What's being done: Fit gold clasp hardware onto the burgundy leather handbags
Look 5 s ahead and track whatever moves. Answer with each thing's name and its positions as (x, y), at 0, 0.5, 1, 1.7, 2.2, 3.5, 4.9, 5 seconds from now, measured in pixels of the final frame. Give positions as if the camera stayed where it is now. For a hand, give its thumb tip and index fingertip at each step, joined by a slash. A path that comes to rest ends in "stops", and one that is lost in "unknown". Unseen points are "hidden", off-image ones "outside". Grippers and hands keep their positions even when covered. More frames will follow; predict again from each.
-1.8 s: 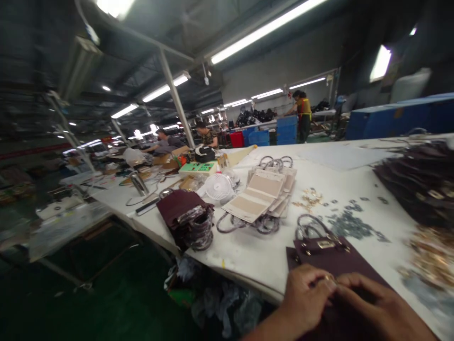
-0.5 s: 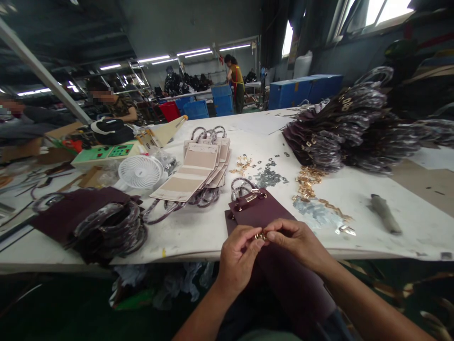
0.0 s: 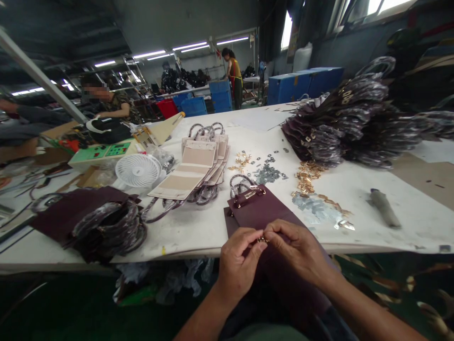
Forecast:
burgundy handbag panel with beige lining: (273, 223) (273, 223) (273, 223) (273, 223) (259, 240) (269, 234) stops
gold clasp: (262, 239) (266, 235) (268, 237) (263, 222) (232, 201) hidden hidden hidden
left hand: (263, 242)/(266, 235) (263, 240)/(260, 234) (266, 243)/(268, 240) (258, 233)/(253, 223) (240, 210)/(224, 198) (235, 199)/(249, 198) stops
right hand: (267, 233)/(267, 242) (269, 239)/(265, 236) (271, 238)/(267, 239) (263, 225)/(260, 220) (233, 199)/(234, 195) (254, 195)/(248, 194) (258, 198)/(251, 201) (257, 199)/(251, 203)

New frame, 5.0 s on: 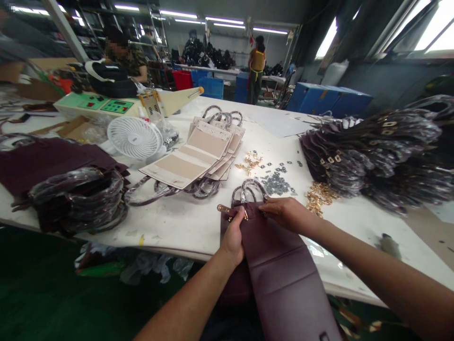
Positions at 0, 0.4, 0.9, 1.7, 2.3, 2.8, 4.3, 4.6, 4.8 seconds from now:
burgundy handbag panel with beige lining: (280, 265) (279, 265) (281, 266) (280, 291) outside hidden outside (254, 198) (187, 132)
left hand: (246, 207)/(260, 210) (247, 207)/(261, 210) (248, 209)/(261, 210) (247, 209)/(264, 209) (284, 275)/(351, 243) (229, 267)/(216, 242) unknown
right hand: (268, 212)/(259, 214) (265, 213)/(259, 214) (267, 212)/(261, 212) (270, 230)/(261, 213) (312, 324)/(321, 235) outside/(445, 281) unknown

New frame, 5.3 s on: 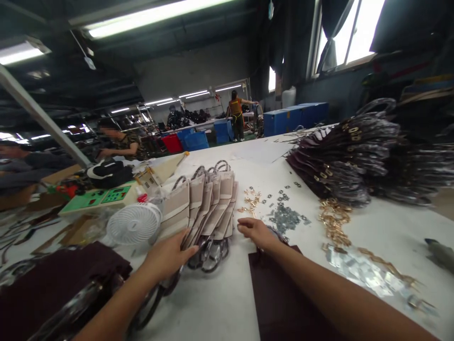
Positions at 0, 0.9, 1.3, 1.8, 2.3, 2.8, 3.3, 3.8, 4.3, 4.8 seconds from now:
gold clasp: hidden (257, 211) (288, 290) (297, 305) (295, 297) (297, 295) (298, 297) (299, 304) stops
left hand: (193, 246)/(188, 231) (249, 283)/(247, 263) (290, 297)/(280, 275) (301, 307)/(292, 293) (298, 304)/(290, 300) (299, 304)/(287, 286) (302, 305)/(294, 293) (303, 311)/(299, 301) (299, 311)/(293, 297) (299, 313)/(297, 302)
right hand: (238, 226)/(236, 222) (257, 212)/(259, 212) (290, 297)/(288, 290) (299, 313)/(292, 298) (301, 306)/(302, 302) (304, 303)/(301, 302) (305, 302)/(306, 306) (308, 311)/(310, 315) (304, 311)/(305, 316) (306, 309)/(302, 302)

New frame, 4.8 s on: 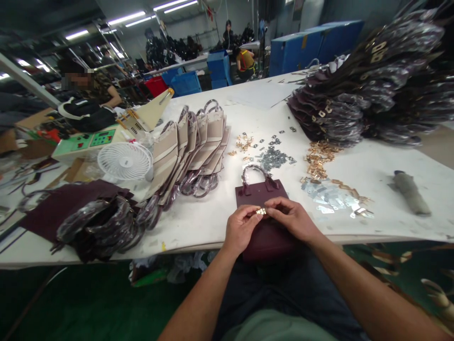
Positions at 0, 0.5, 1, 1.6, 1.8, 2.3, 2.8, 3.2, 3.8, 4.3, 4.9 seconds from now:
plain burgundy handbag panel: (267, 232) (267, 232) (267, 232) (268, 223) (269, 220) (264, 216) (261, 214) stops
gold clasp: (261, 211) (261, 214) (261, 206) (270, 207) (274, 205) (261, 183) (260, 184) (259, 186) stops
left hand: (261, 214)/(261, 210) (262, 217)/(264, 213) (255, 213)/(251, 200) (254, 193)/(253, 188) (254, 191)/(259, 189) (245, 192)/(252, 189) stops
right hand: (266, 211)/(265, 209) (264, 210)/(263, 216) (264, 209)/(261, 206) (271, 208)/(268, 209) (276, 204)/(271, 200) (264, 186)/(257, 182) (261, 186)/(257, 184) (263, 189)/(256, 185) (263, 189)/(257, 187) stops

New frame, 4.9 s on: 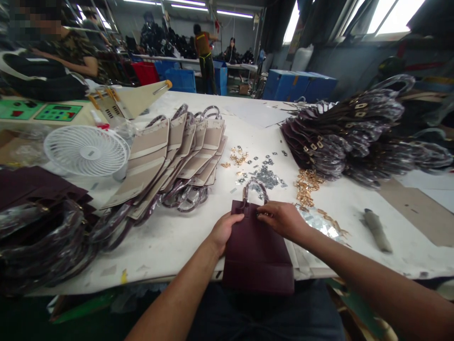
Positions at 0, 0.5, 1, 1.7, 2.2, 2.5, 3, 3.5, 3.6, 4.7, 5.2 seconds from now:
plain burgundy handbag panel: (257, 246) (259, 249) (257, 247) (258, 249) (257, 246) (260, 242) (261, 238) (260, 240) (260, 239) (262, 236) (262, 240)
gold clasp: (258, 214) (257, 213) (256, 213) (256, 214) (259, 212) (262, 209) (261, 208) (262, 209) (262, 209) (265, 206) (264, 210)
right hand: (261, 216)/(257, 214) (259, 214)/(255, 212) (258, 215)/(256, 215) (257, 215)/(259, 218) (261, 215)/(255, 214) (263, 213)/(259, 210) (262, 211)/(258, 210) (264, 213)/(259, 212) (264, 212)/(259, 210) (268, 209)/(263, 209) (267, 213)/(263, 215)

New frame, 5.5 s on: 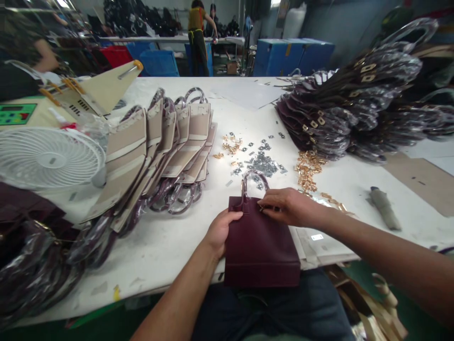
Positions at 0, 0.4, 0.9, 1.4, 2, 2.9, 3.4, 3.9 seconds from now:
plain burgundy handbag panel: (260, 242) (259, 244) (256, 245) (257, 247) (257, 249) (251, 248) (250, 257) (264, 272)
gold clasp: (261, 207) (255, 214) (245, 218) (248, 219) (247, 224) (237, 223) (274, 246) outside
right hand: (265, 211)/(260, 212) (264, 214)/(257, 208) (262, 213)/(255, 210) (260, 213)/(256, 211) (259, 215)/(255, 212) (256, 218)/(249, 208) (256, 233)/(247, 213) (292, 256)/(285, 238)

